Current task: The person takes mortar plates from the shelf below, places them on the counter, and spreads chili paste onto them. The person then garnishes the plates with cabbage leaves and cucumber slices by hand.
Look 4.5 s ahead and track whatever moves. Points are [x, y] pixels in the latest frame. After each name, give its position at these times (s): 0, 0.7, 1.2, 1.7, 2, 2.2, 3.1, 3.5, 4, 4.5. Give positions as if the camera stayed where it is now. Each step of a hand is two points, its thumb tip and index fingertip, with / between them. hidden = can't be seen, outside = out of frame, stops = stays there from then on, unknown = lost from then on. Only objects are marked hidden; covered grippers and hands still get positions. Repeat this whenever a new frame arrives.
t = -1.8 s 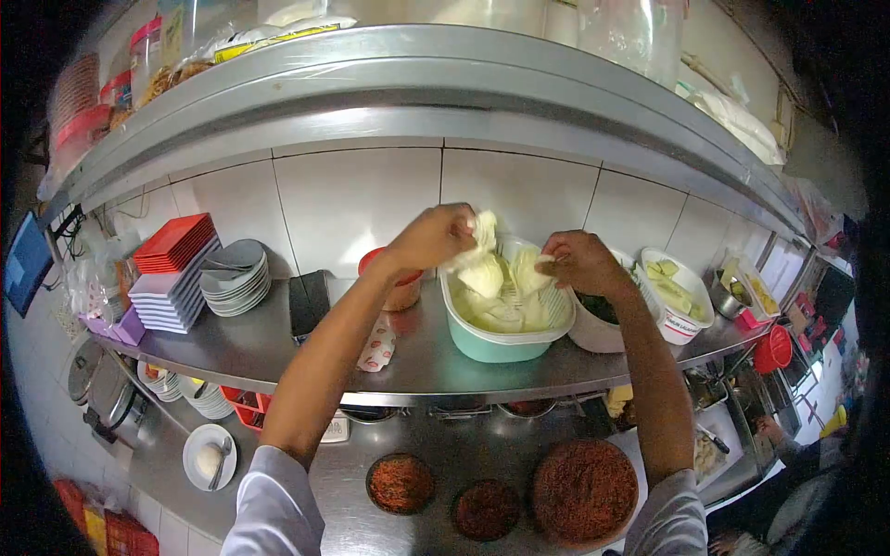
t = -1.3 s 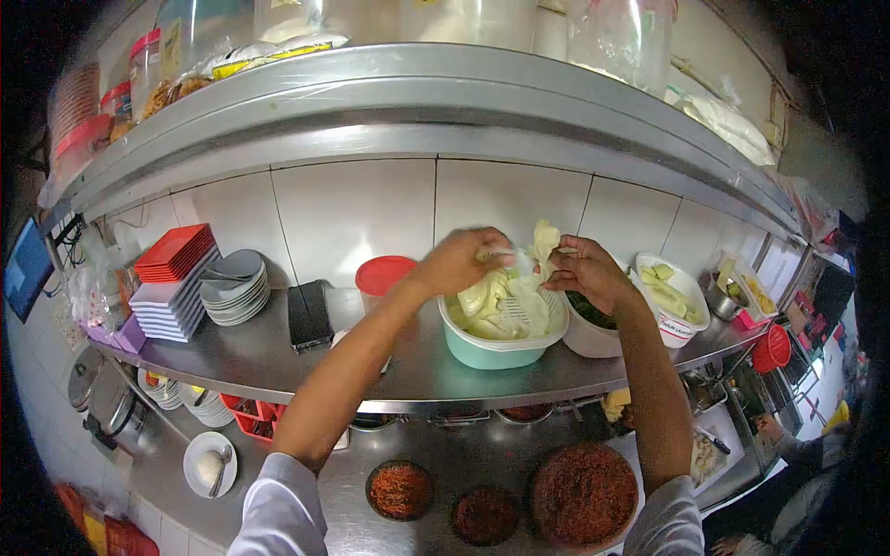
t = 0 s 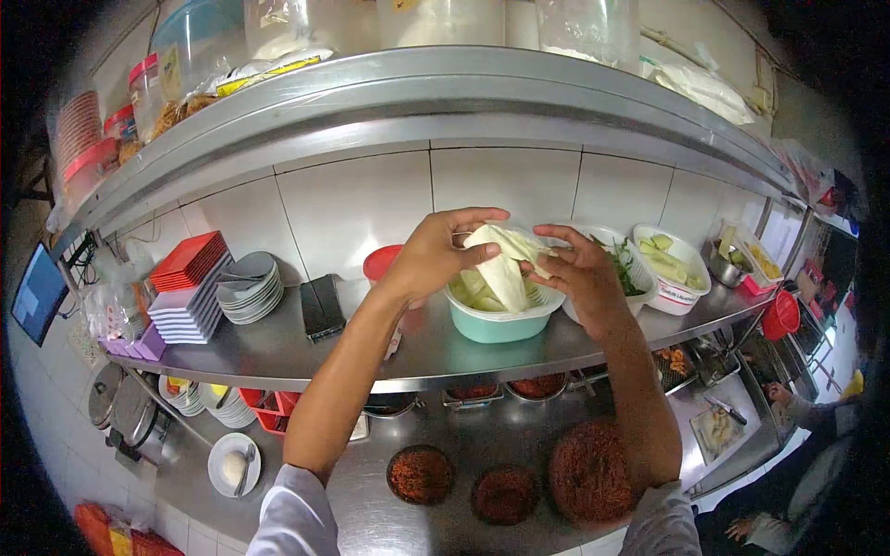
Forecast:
large pale cabbage leaf: [503, 260] [539, 271] [563, 313] [565, 323] [552, 340] [547, 358] [511, 461] [506, 480] stops
left hand: [500, 249]/[509, 223] [516, 233]/[521, 209] [534, 310]/[552, 303] [542, 346]/[540, 329] [530, 357]/[522, 349] [527, 358]/[522, 347] [504, 458]/[505, 441] [498, 475]/[497, 470] stops
right hand: [544, 255]/[537, 231] [542, 272]/[555, 236] [588, 300]/[580, 267] [580, 317]/[589, 275] [572, 342]/[575, 306] [586, 356]/[574, 341] [530, 453]/[535, 433] [524, 471]/[530, 453] [521, 474]/[525, 457] [521, 473]/[525, 463]

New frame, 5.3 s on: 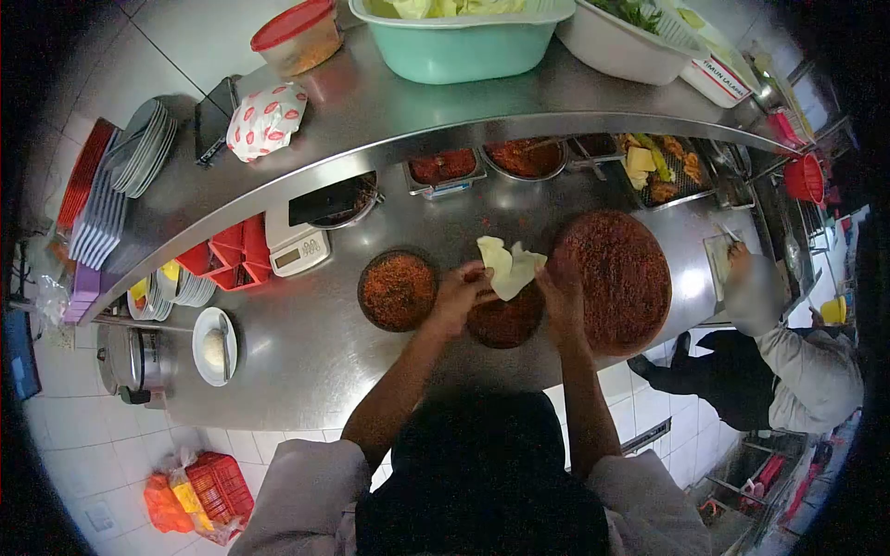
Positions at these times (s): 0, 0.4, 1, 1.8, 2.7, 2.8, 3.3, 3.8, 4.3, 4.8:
left hand: [492, 272]/[494, 266] [494, 275]/[491, 256] [491, 278]/[485, 272] [485, 281]/[477, 273] outside outside outside outside outside outside
right hand: [540, 269]/[539, 259] [527, 270]/[526, 260] [520, 275]/[522, 264] [529, 279]/[529, 266] outside outside outside outside outside outside

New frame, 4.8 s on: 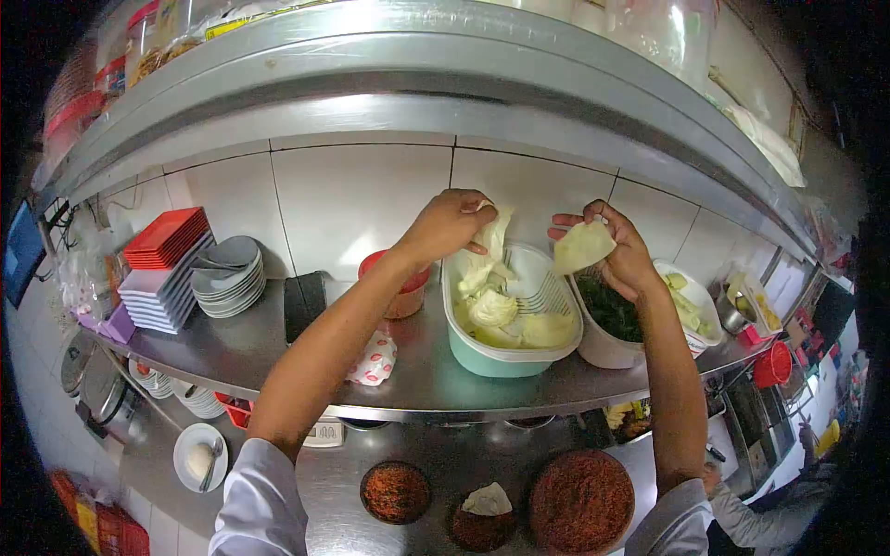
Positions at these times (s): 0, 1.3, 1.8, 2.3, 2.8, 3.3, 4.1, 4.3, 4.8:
small yellow-green cabbage leaf: [583, 246] [626, 315] [629, 300] [633, 311] [604, 270] hidden hidden hidden hidden
smooth white cabbage leaf: hidden [506, 350] [530, 252] [493, 243] [502, 271] [404, 488] [406, 467] stops
left hand: [493, 212]/[495, 215] [510, 346]/[529, 326] [552, 241]/[542, 245] [527, 253]/[519, 235] [525, 279]/[525, 269] [398, 483]/[394, 472] [395, 469]/[395, 447] [398, 472]/[389, 443] [617, 360]/[610, 340]
right hand: [585, 234]/[588, 221] [626, 296]/[612, 283] [641, 278]/[632, 277] [669, 303]/[663, 298] [622, 287]/[635, 260] [418, 490]/[418, 480] [418, 478]/[424, 463] [446, 496]/[444, 478] [636, 267]/[632, 264]

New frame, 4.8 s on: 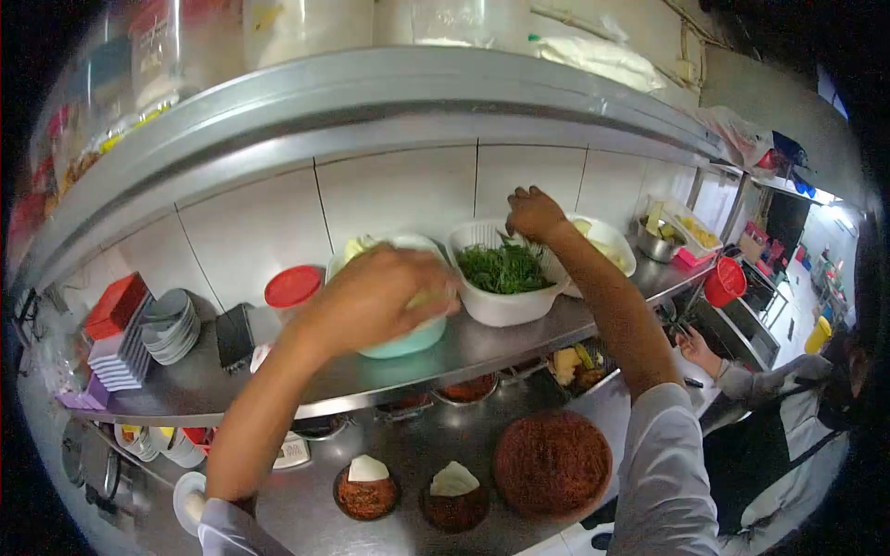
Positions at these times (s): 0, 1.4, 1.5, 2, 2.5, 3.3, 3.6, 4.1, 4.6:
green basil sprig: hidden [480, 208] [486, 210] [507, 185] [612, 346] [460, 475] [451, 473] [452, 480] [452, 480]
green basil sprig: hidden hidden hidden hidden [512, 237] [323, 518] [339, 550] [340, 532] [364, 472]
left hand: [449, 309]/[447, 293] [468, 195]/[478, 197] [468, 199]/[476, 192] [472, 233]/[483, 226] [493, 236]/[499, 234] [312, 515]/[308, 511] [334, 544]/[333, 541] [340, 521]/[341, 514] [356, 474]/[356, 471]
right hand: [519, 224]/[515, 222] [511, 207]/[501, 196] [515, 202]/[507, 192] [545, 195]/[539, 186] [656, 344]/[653, 325] [471, 498]/[479, 495] [465, 493]/[472, 489] [446, 519]/[448, 513] [432, 530]/[432, 523]

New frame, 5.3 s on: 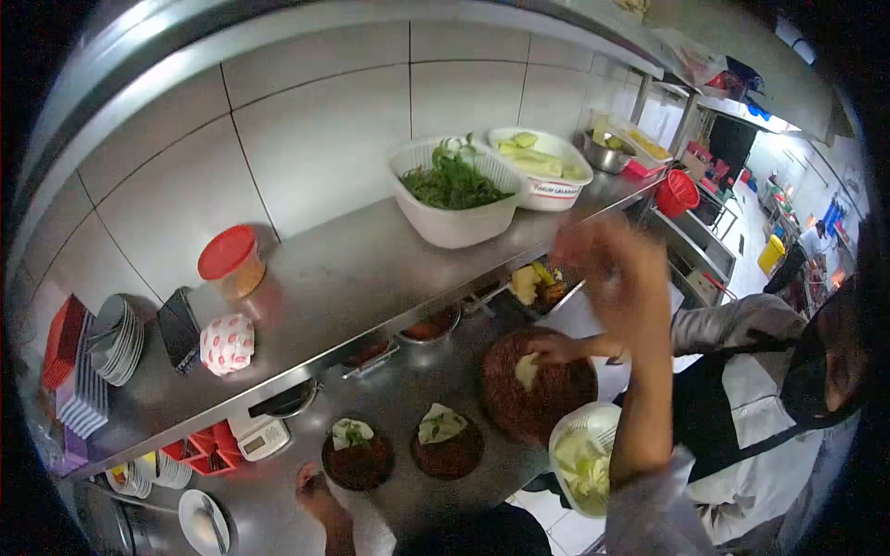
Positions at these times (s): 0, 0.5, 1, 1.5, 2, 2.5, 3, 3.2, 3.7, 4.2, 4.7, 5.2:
peeled pre-sliced cucumber piece: hidden hidden [517, 159] [518, 156] [530, 142] [555, 115] [469, 183] [447, 230] [443, 269] [418, 287] [400, 361] [406, 396]
left hand: [318, 472]/[312, 465] [304, 514]/[297, 506] [309, 502]/[307, 499] [327, 507]/[322, 502] [328, 499]/[325, 491] [340, 487]/[339, 477] [483, 241]/[420, 165] [493, 241]/[433, 179] [484, 289]/[450, 241] [380, 275]/[428, 282] [369, 368]/[394, 360] [384, 415]/[396, 390]
right hand: [559, 256]/[544, 246] [545, 160]/[533, 143] [552, 166]/[539, 154] [546, 169]/[530, 152] [549, 148]/[540, 131] [553, 128]/[543, 92] [487, 218]/[458, 148] [482, 251]/[453, 188] [484, 262]/[477, 223] [546, 139]/[542, 116] [398, 403]/[397, 362] [418, 431]/[414, 388]

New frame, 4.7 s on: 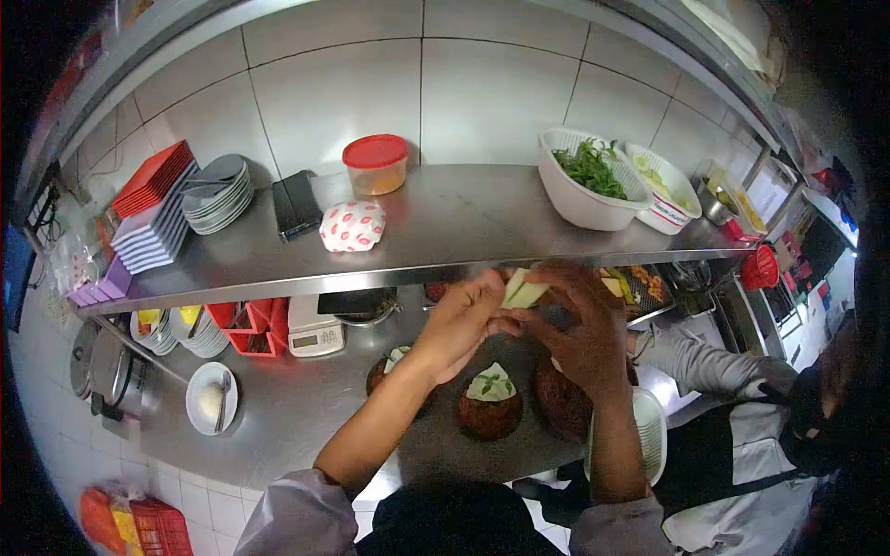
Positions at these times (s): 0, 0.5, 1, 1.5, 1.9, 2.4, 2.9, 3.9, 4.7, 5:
peeled pre-sliced cucumber piece: [521, 289] [510, 324] [479, 344] [465, 336] [474, 374] [473, 377] [366, 374] [381, 404] stops
round cucumber slices: hidden hidden [507, 344] [502, 346] [504, 384] [495, 391] stops
left hand: [507, 277]/[522, 283] [498, 326]/[510, 312] [493, 350]/[498, 333] [490, 331]/[489, 325] [480, 381]/[483, 378] [474, 395]/[478, 378] [370, 372]/[360, 366] [384, 401]/[380, 398] [373, 410]/[371, 402] [376, 409]/[373, 404]
right hand: [521, 316]/[536, 279] [516, 353]/[532, 312] [500, 360]/[512, 332] [512, 362]/[510, 349] [519, 384]/[510, 379] [525, 377]/[525, 372] [682, 166]/[674, 162] [662, 174]/[663, 159] stops

